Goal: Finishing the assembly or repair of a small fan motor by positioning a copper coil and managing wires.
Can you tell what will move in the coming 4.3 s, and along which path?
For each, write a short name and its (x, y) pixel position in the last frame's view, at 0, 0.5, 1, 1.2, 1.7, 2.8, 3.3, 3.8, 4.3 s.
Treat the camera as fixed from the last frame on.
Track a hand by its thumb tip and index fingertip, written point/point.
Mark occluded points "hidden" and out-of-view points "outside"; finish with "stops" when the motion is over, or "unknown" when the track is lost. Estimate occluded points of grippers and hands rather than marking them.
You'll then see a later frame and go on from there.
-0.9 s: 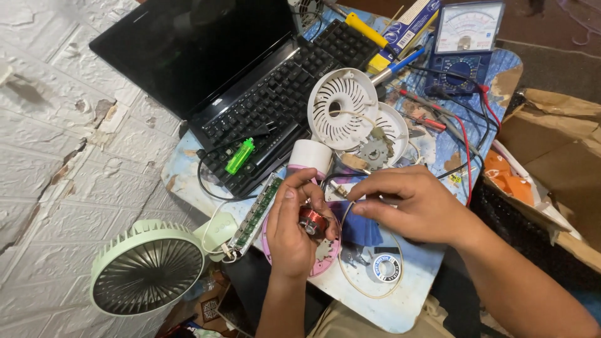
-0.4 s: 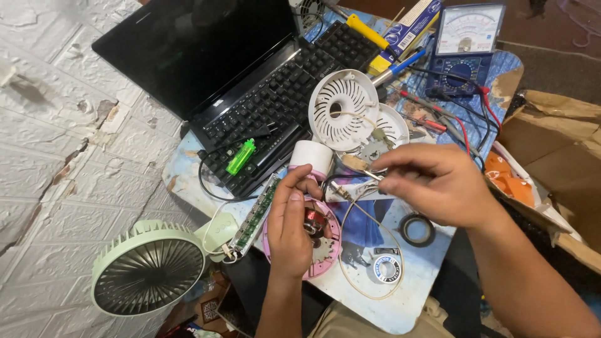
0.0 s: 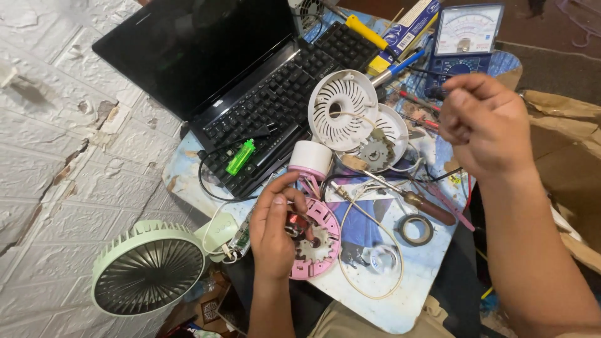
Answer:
copper motor coil: (297, 225) (283, 228) (269, 225) (263, 221) (217, 230) (269, 179) (340, 118) (390, 116) (354, 116)
blue and white solder wire spool: (381, 259) (373, 227) (373, 225) (373, 225) (373, 225) (364, 222) stops
left hand: (281, 197)/(298, 178) (262, 198)/(286, 184) (242, 195)/(272, 179) (232, 196)/(265, 179) (170, 210)/(204, 189) (229, 143)/(273, 117) (344, 84)/(357, 40) (425, 117)/(429, 65) (376, 117)/(377, 76)
right hand: (452, 95)/(448, 88) (427, 107)/(425, 96) (419, 128)/(418, 115) (413, 132)/(409, 120) (414, 127)/(411, 120) (390, 220)/(382, 214) (322, 264)/(312, 261) (297, 257)/(295, 245) (375, 298)/(361, 272)

